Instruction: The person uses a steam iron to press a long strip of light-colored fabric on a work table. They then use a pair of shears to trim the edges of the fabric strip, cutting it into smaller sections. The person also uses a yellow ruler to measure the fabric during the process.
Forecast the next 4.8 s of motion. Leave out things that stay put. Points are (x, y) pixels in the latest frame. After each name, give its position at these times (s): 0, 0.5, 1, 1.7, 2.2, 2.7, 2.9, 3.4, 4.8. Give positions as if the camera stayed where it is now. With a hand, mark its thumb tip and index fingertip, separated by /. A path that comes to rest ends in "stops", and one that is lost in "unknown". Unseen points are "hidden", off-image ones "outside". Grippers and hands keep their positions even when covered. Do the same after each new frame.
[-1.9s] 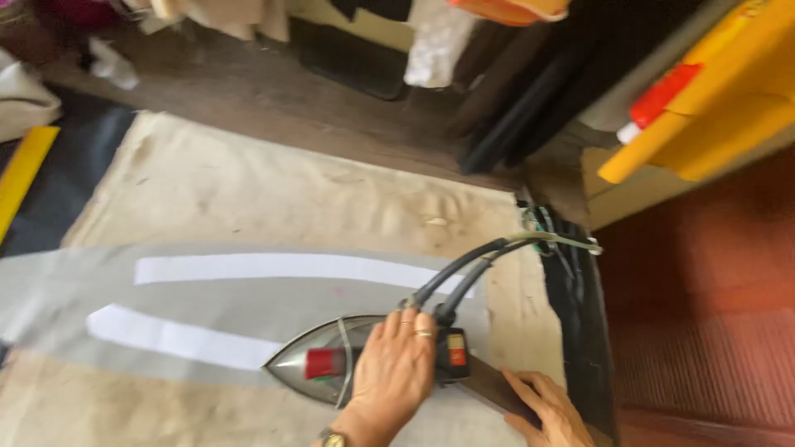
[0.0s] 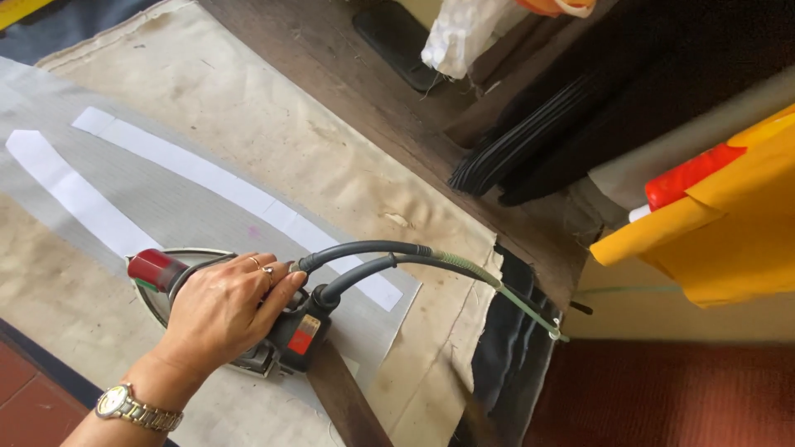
large shears with green handles: hidden hidden (475, 374) (476, 375) (479, 378) (471, 373) (468, 372) (467, 372) (438, 352)
left hand: (296, 278)/(264, 303) (297, 278)/(266, 302) (296, 273)/(268, 296) (291, 269)/(258, 298) (291, 267)/(255, 299) (282, 264)/(259, 296) stops

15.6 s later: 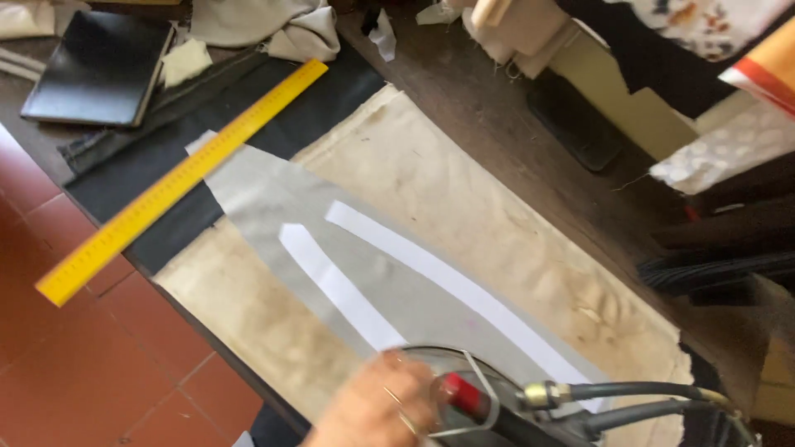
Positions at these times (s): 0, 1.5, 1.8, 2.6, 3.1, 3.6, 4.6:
large shears with green handles: hidden (464, 305) (462, 306) (445, 297) (443, 296) (425, 285) (413, 277)
left hand: (427, 411)/(441, 400) (273, 248)/(281, 233) stops
right hand: outside/(710, 407) (467, 326)/(492, 327) (463, 329)/(487, 326) (445, 313)/(467, 316) (445, 313)/(471, 316) (424, 302)/(450, 301) (407, 290)/(435, 290)

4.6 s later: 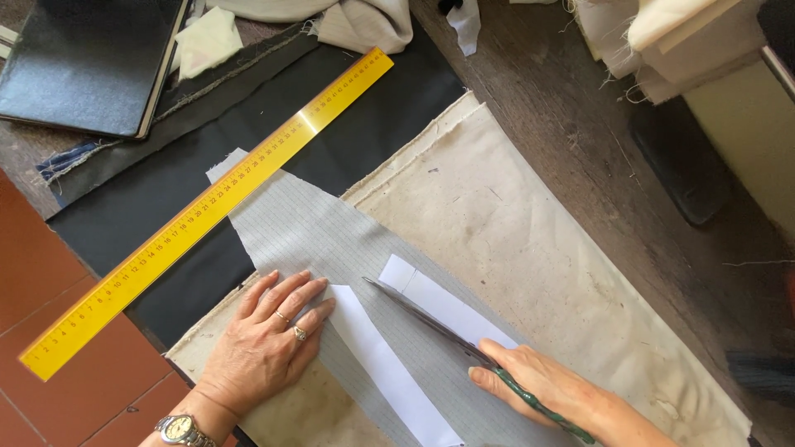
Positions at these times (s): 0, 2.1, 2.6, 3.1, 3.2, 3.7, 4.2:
large shears with green handles: (478, 355) hidden hidden (307, 399) (309, 397) (307, 381) (297, 397)
left hand: (320, 328)/(332, 305) (292, 308)/(323, 289) (294, 311)/(324, 293) (296, 309)/(325, 291) (297, 307)/(327, 289) (297, 306)/(326, 292) (294, 297)/(325, 282)

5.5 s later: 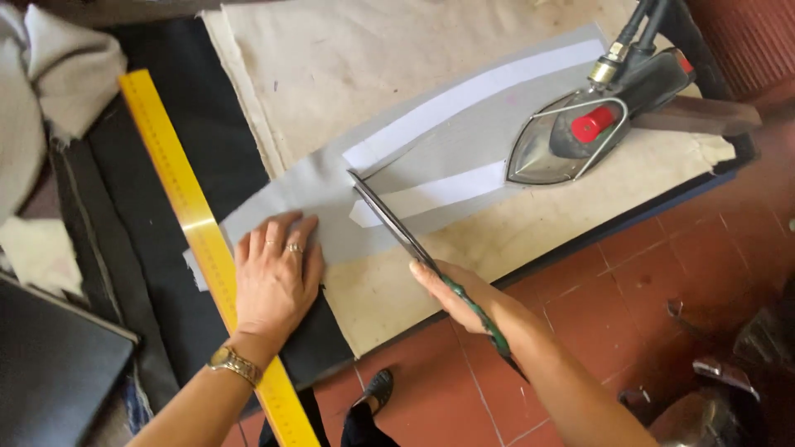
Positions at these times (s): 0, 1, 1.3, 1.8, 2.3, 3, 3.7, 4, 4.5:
large shears with green handles: (425, 257) (419, 242) (418, 234) (422, 243) (425, 242) (414, 225) (401, 212) (421, 234) (587, 303)
left hand: (315, 246)/(312, 218) (299, 231)/(312, 205) (304, 239)/(314, 209) (309, 244)/(315, 211) (311, 247)/(317, 213) (311, 247)/(318, 213) (307, 234)/(317, 204) (298, 223)/(305, 197) (260, 237)/(272, 202)
right hand: (414, 263)/(440, 291) (410, 253)/(434, 274) (412, 243)/(405, 235) (418, 255)/(414, 268) (418, 255)/(429, 281) (405, 240)/(425, 260) (389, 221)/(418, 243) (412, 250)/(426, 264) (573, 320)/(608, 328)

